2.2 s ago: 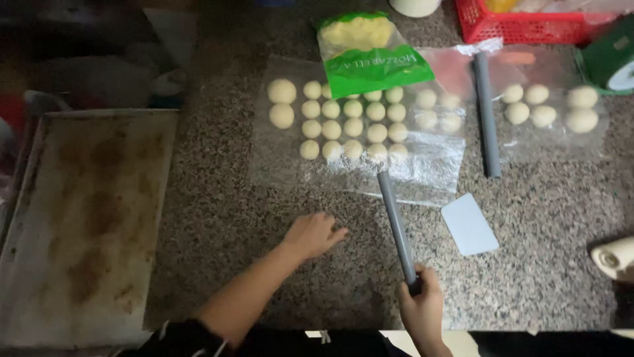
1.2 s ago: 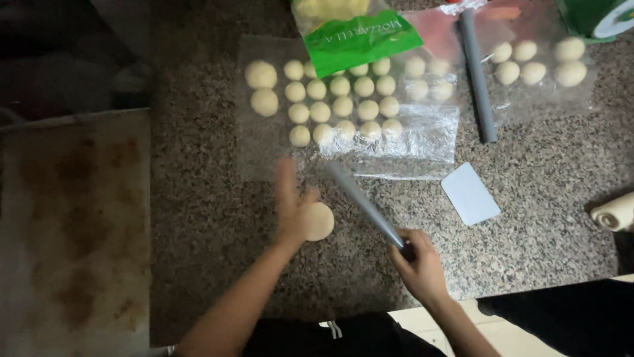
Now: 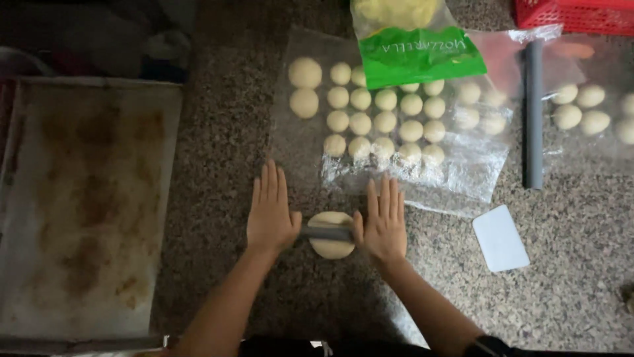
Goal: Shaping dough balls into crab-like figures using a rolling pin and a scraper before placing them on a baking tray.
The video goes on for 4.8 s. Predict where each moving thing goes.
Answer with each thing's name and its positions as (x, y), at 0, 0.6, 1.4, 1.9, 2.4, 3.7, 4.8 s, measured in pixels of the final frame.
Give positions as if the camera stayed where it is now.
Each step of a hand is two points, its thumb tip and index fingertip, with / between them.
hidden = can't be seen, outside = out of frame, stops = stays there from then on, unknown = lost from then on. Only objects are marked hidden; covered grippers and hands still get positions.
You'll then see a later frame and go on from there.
thin grey rolling pin: (327, 233) (324, 283) (331, 231) (333, 260) (330, 289) (407, 138) (407, 138)
large piece of dough: (332, 235) (332, 249) (332, 251) (332, 250) (331, 250) (332, 235) (333, 237)
left hand: (290, 210)/(282, 170) (289, 286)/(283, 257) (297, 195)/(287, 162) (297, 246)/(284, 218) (297, 293)/(284, 264) (334, 261)/(336, 230) (331, 265)/(334, 238)
right hand: (356, 212)/(370, 181) (363, 302)/(367, 277) (350, 201)/(364, 166) (357, 259)/(373, 227) (377, 304)/(371, 282) (339, 259)/(338, 238) (336, 262)/(332, 238)

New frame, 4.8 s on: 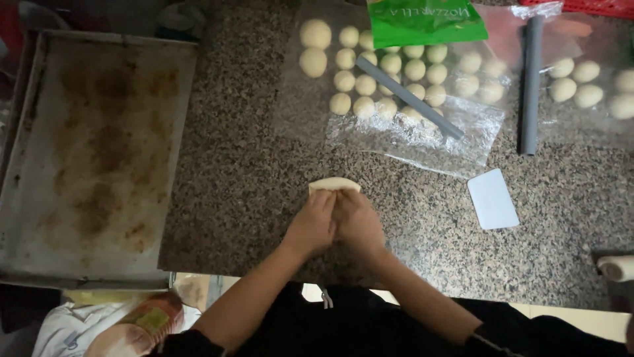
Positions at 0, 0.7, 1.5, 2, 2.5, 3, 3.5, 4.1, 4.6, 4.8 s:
large piece of dough: (334, 192) (335, 193) (334, 202) (336, 214) (333, 208) (333, 216) (333, 216) (333, 224) stops
left hand: (331, 218)/(335, 192) (338, 220)/(339, 200) (330, 228)/(337, 204) (322, 218)/(329, 196) (330, 240)/(336, 214) (323, 236)/(334, 209) (330, 251)/(337, 226) (324, 263)/(331, 238) stops
right hand: (336, 217)/(333, 196) (339, 222)/(334, 204) (341, 231)/(338, 212) (351, 223)/(343, 202) (340, 240)/(335, 220) (349, 232)/(339, 213) (335, 251)/(334, 228) (332, 260)/(337, 239) (337, 255)/(337, 241) (337, 259)/(339, 240)

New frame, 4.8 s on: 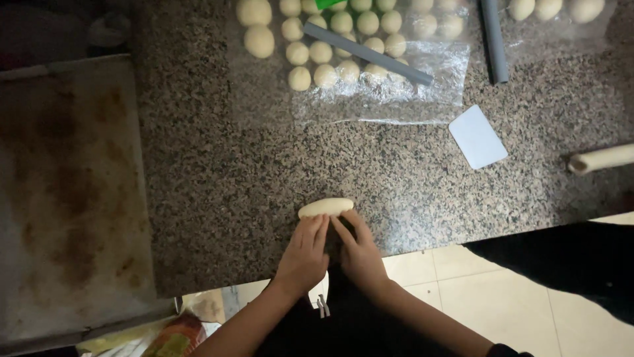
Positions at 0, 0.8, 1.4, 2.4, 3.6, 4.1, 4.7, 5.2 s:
large piece of dough: (326, 207) (334, 218) hidden (332, 193) (355, 248) (246, 187) (184, 124) (184, 123)
left hand: (326, 247)/(327, 218) (321, 182)/(318, 163) (328, 188)/(318, 163) (334, 162)/(325, 133) (331, 261)/(332, 246) (249, 207)/(252, 189) (195, 150)/(204, 119) (184, 144)/(195, 125)
right hand: (337, 239)/(334, 219) (348, 204)/(343, 199) (332, 188)/(328, 168) (332, 165)/(335, 135) (359, 244)/(358, 241) (344, 190)/(349, 164) (350, 172)/(360, 152) (350, 173)/(359, 154)

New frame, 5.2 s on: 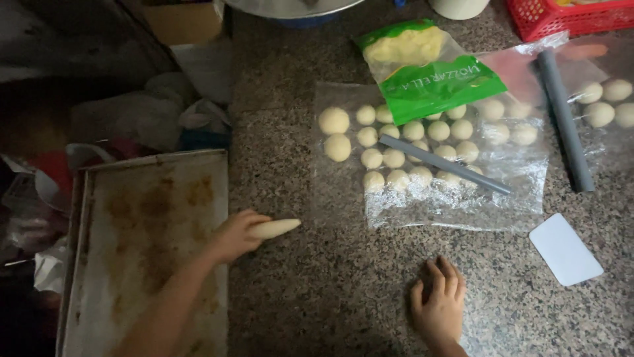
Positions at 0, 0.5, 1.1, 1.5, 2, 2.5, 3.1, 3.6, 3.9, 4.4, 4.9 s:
thin grey rolling pin: (445, 165) (445, 165) (445, 165) (445, 165) (445, 165) (445, 165) (466, 209) (483, 269) (499, 287) (418, 279) (395, 269)
large piece of dough: (338, 148) (338, 148) (338, 148) (346, 150) (378, 274) (390, 273) hidden hidden hidden (394, 266) (396, 266)
left hand: (260, 240)/(270, 220) (320, 149)/(302, 144) (339, 151)/(338, 140) (355, 148)/(356, 143) (379, 267)/(372, 248) (410, 268)/(390, 277) (421, 267)/(398, 245) (435, 269)/(414, 235) (441, 271)/(423, 233) (356, 240)/(341, 220) (353, 258)/(347, 223)
right hand: (420, 282)/(430, 264) (419, 282)/(430, 263) (417, 283)/(427, 263) (416, 282)/(427, 261) (417, 282)/(428, 263) (472, 216)/(475, 204) (472, 255)/(477, 240) (491, 318)/(494, 300) (502, 333)/(509, 319) (449, 307)/(442, 281) (408, 249)/(415, 218)

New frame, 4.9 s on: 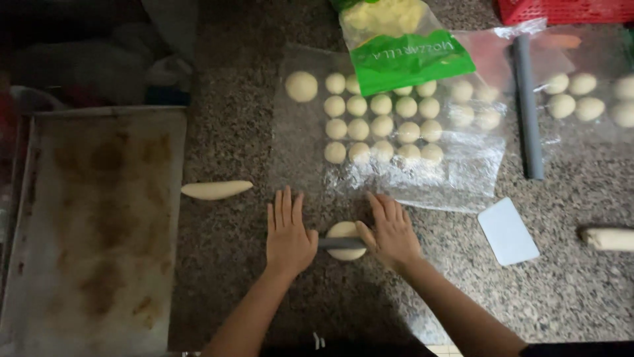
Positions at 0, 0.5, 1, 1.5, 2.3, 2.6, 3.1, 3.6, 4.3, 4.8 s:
thin grey rolling pin: (342, 243) (336, 233) (333, 278) (333, 281) (336, 238) (334, 271) (335, 308) (415, 159) (425, 153) (425, 153)
large piece of dough: (346, 241) (340, 237) (342, 251) (340, 256) (341, 253) (341, 252) (339, 252) (342, 260) (341, 251) (343, 257)
left hand: (304, 230)/(301, 195) (306, 210)/(295, 169) (307, 279)/(297, 253) (310, 281)/(294, 249) (303, 206)/(287, 174) (304, 260)/(291, 233) (296, 314)/(293, 284) (318, 258)/(323, 238) (343, 262)/(345, 232) (333, 248)/(332, 226)
right hand: (357, 224)/(369, 195) (357, 207)/(368, 178) (357, 297)/(367, 262) (363, 285)/(368, 253) (357, 203)/(373, 173) (363, 265)/(373, 235) (381, 320)/(370, 302) (420, 197)/(435, 187) (355, 265)/(346, 240) (368, 241)/(351, 231)

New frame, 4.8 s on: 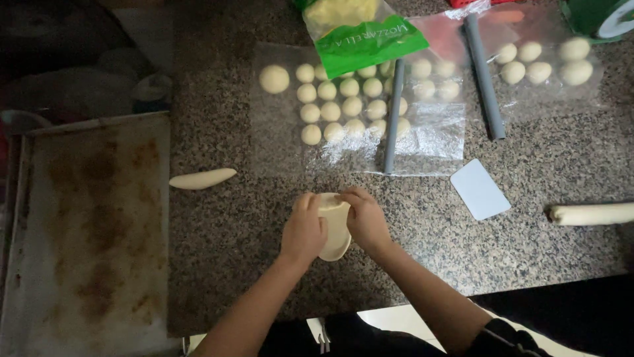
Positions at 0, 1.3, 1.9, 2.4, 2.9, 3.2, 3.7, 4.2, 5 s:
large piece of dough: (332, 225) (327, 222) (329, 227) (332, 229) (329, 228) (331, 234) (330, 234) (331, 237) (329, 241)
left hand: (320, 215)/(318, 196) (332, 250)/(330, 224) (326, 251)/(327, 220) (320, 238)/(324, 214) (332, 260)/(333, 229) (322, 255)/(327, 225) (334, 267)/(334, 240) (327, 265)/(327, 235) (325, 276)/(330, 247)
right hand: (353, 206)/(336, 200) (338, 246)/(331, 226) (339, 246)/(331, 221) (352, 234)/(340, 219) (344, 258)/(334, 238) (348, 243)/(339, 229) (332, 273)/(331, 243) (347, 258)/(338, 236) (345, 272)/(337, 246)

